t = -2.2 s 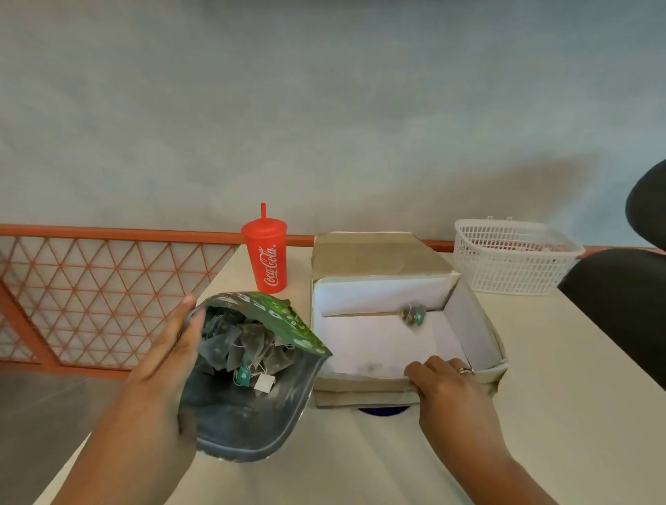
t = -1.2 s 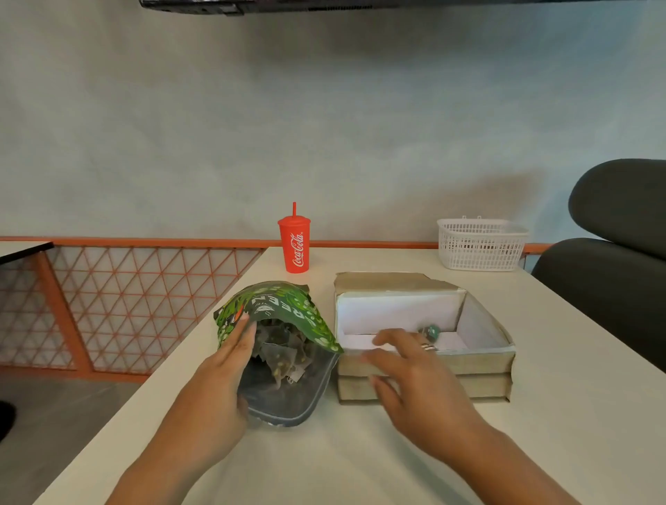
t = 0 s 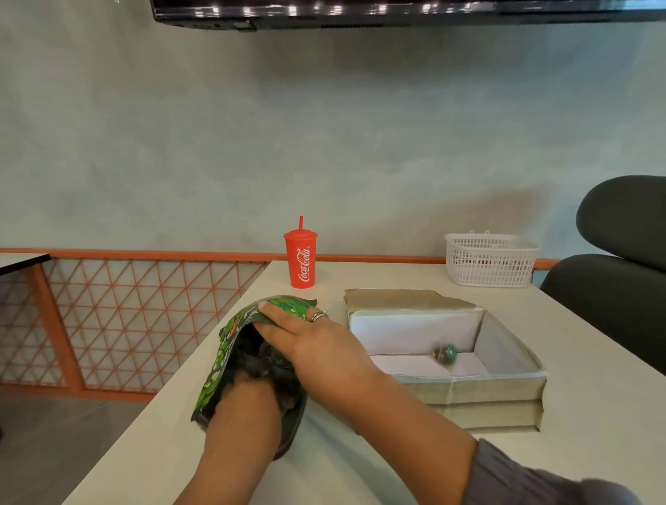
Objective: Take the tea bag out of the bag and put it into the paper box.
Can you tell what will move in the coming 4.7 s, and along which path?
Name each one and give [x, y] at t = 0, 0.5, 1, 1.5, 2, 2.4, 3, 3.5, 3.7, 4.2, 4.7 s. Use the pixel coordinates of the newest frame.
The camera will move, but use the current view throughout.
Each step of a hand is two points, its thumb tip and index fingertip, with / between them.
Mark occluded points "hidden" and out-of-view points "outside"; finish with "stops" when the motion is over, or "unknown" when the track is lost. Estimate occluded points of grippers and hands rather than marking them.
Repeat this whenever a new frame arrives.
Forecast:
green tea pouch: [250, 359] [257, 355] [272, 340] [290, 316] [301, 315] [301, 315] [307, 328] [307, 326] [309, 325] [296, 310] [287, 318]
pyramid tea bag: hidden hidden hidden [304, 344] [373, 311] [389, 327] [381, 352] stops
pyramid tea bag: hidden hidden hidden [310, 339] [378, 309] [394, 324] [411, 329] hidden hidden hidden hidden
left hand: [276, 403]/[264, 368] [264, 392]/[258, 385] [263, 378]/[261, 368] [299, 333]/[305, 325] [367, 301]/[373, 291] [325, 339]/[320, 304] [271, 324]/[287, 327] [271, 320]/[288, 288] [274, 316]/[289, 282] [326, 328]/[331, 316] [310, 334]/[315, 298]
right hand: [296, 350]/[249, 313] [309, 344]/[276, 312] [310, 326]/[277, 283] [326, 327]/[302, 323] [369, 294]/[370, 297] [394, 305]/[386, 307] [420, 311]/[410, 314] [354, 303]/[341, 307] [327, 328]/[304, 298] [341, 315]/[317, 277] [348, 323]/[310, 280]

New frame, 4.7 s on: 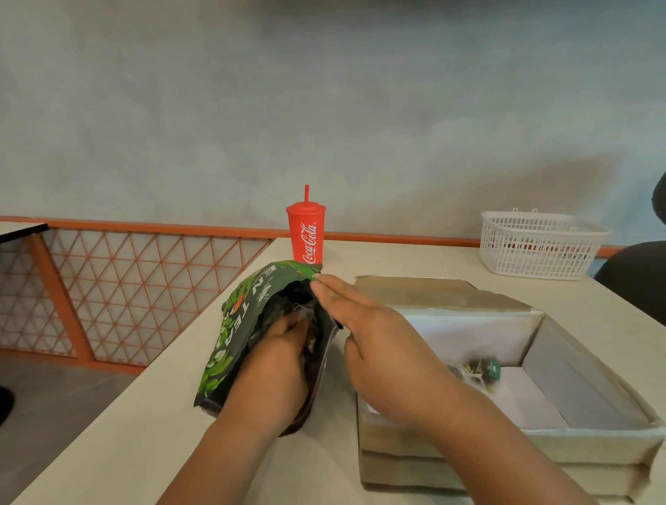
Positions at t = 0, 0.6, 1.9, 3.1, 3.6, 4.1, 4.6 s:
green tea pouch: [260, 328] [289, 316] [308, 333] [302, 341] [302, 343] [273, 336] [285, 327]
bunch of pyramid tea bags: hidden [328, 334] [543, 336] [531, 387] stops
left hand: [302, 340]/[312, 291] [317, 336]/[330, 317] [272, 335]/[307, 319] [274, 345]/[298, 284] [262, 306]/[278, 278] [287, 337]/[293, 317] [285, 355]/[297, 340]
right hand: [353, 334]/[300, 270] [361, 330]/[324, 290] [524, 343]/[502, 328] [340, 337]/[310, 316] [332, 316]/[311, 266] [326, 322]/[296, 273] [333, 319]/[306, 271]

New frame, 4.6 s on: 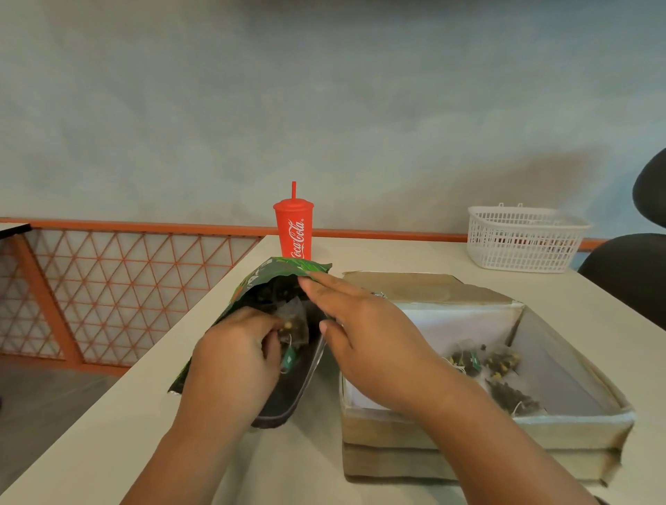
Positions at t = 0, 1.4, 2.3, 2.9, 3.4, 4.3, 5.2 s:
green tea pouch: [265, 323] [259, 320] [270, 316] [270, 316] [297, 336] [302, 337] [259, 330]
bunch of pyramid tea bags: [290, 328] [295, 323] [337, 339] [450, 298] [525, 395] hidden [504, 399]
left hand: [269, 351]/[281, 336] [284, 332]/[285, 341] [314, 325]/[325, 331] [298, 328]/[306, 312] [264, 329]/[285, 312] [260, 354]/[285, 285] [296, 354]/[310, 315]
right hand: [314, 314]/[287, 267] [316, 314]/[289, 267] [326, 324]/[309, 303] [450, 288]/[442, 279] [510, 381]/[491, 381] [341, 330]/[315, 313] [324, 322]/[284, 274]

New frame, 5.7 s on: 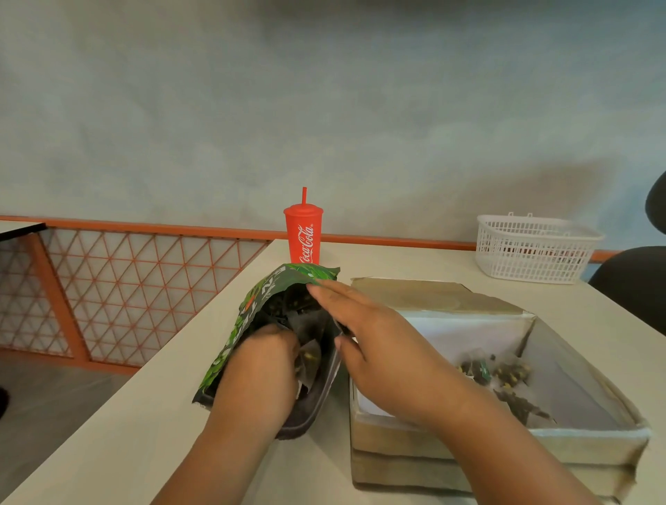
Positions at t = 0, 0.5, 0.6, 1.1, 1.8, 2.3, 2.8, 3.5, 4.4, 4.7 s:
green tea pouch: [271, 328] [287, 322] [286, 320] [286, 320] [286, 320] [310, 340] [310, 339] [305, 331] [267, 326] [267, 322]
bunch of pyramid tea bags: [306, 362] [324, 348] [325, 347] [327, 327] [430, 337] [458, 380] [470, 419] hidden hidden hidden
left hand: [297, 335]/[304, 327] [319, 334]/[322, 325] [322, 340]/[325, 322] [307, 327]/[321, 321] [303, 335]/[308, 293] [270, 323]/[296, 301] [266, 325]/[288, 324] [270, 339]/[290, 280] [291, 333]/[295, 298] [291, 326]/[293, 324]
right hand: [332, 330]/[298, 274] [346, 334]/[302, 305] [345, 336]/[302, 318] [312, 351]/[297, 275] [419, 340]/[403, 333] [444, 383]/[448, 394] [472, 395]/[476, 403] [343, 336]/[318, 318] [345, 331]/[300, 282] [345, 332]/[300, 283]

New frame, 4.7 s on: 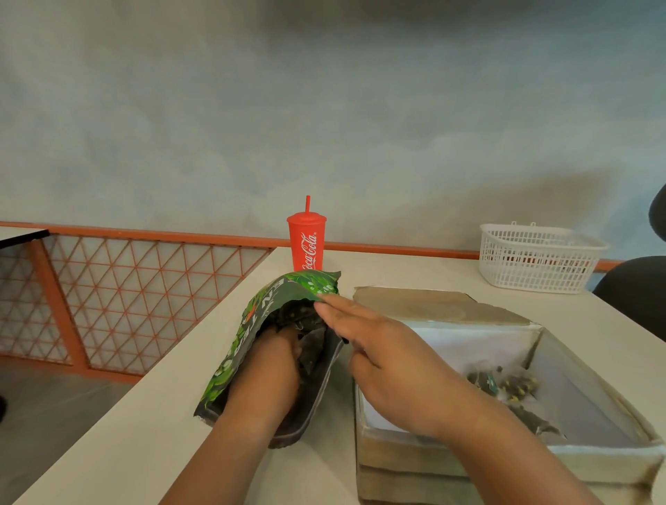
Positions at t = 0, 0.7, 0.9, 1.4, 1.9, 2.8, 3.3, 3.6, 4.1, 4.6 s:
green tea pouch: [273, 333] [296, 321] [296, 321] [296, 321] [304, 338] [308, 338] [298, 328] [273, 335] [276, 330] [290, 323]
bunch of pyramid tea bags: hidden [316, 356] [326, 343] [378, 321] [397, 401] [387, 412] stops
left hand: [295, 336]/[297, 333] [315, 341]/[309, 336] [312, 338]/[311, 329] [318, 343]/[324, 312] [263, 348]/[300, 335] [273, 355]/[300, 298] [306, 333]/[315, 304] [315, 337]/[321, 283] [315, 324]/[321, 317] [318, 343]/[322, 347]
right hand: [351, 344]/[306, 293] [350, 356]/[304, 324] [340, 364]/[310, 290] [362, 330]/[362, 319] [384, 376]/[383, 382] [358, 336]/[335, 330] [350, 329]/[323, 281] [351, 327]/[313, 278] [353, 334]/[311, 284] [360, 323]/[325, 270]

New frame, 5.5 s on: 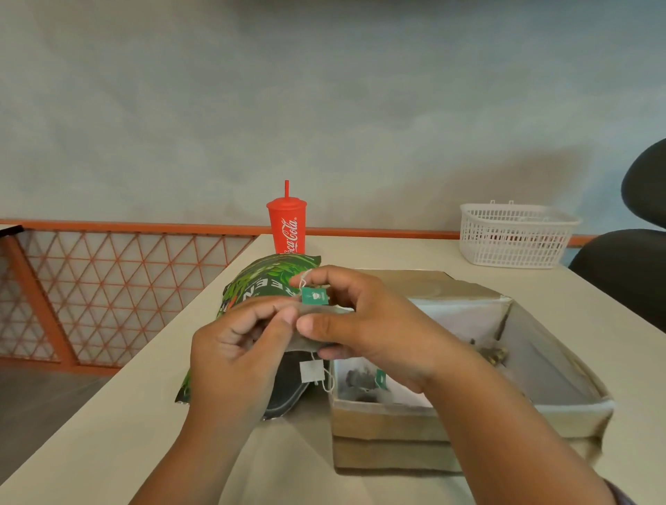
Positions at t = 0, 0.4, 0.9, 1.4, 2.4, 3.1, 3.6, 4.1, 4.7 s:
green tea pouch: [260, 312] [260, 312] [286, 324] [284, 322] [247, 320] [247, 327] [267, 305] [256, 314] [256, 314]
bunch of pyramid tea bags: [310, 327] [402, 284] [405, 383] [396, 388] stops
bunch of pyramid tea bags: hidden hidden hidden hidden hidden [279, 347] [311, 328] [319, 316] [420, 296]
left hand: [308, 305]/[315, 301] [288, 311]/[292, 296] [288, 336]/[287, 318] [261, 331]/[271, 295] [283, 338]/[282, 297] [268, 330]/[274, 329] [296, 315]/[311, 314] [299, 308]/[316, 315] [294, 335]/[293, 295]
right hand: [287, 319]/[285, 283] [393, 281]/[388, 264] [422, 378]/[379, 359] [402, 319]/[382, 298] [307, 320]/[267, 270] [307, 318]/[269, 268] [327, 316]/[288, 276] [289, 348]/[274, 274] [414, 314]/[390, 293]

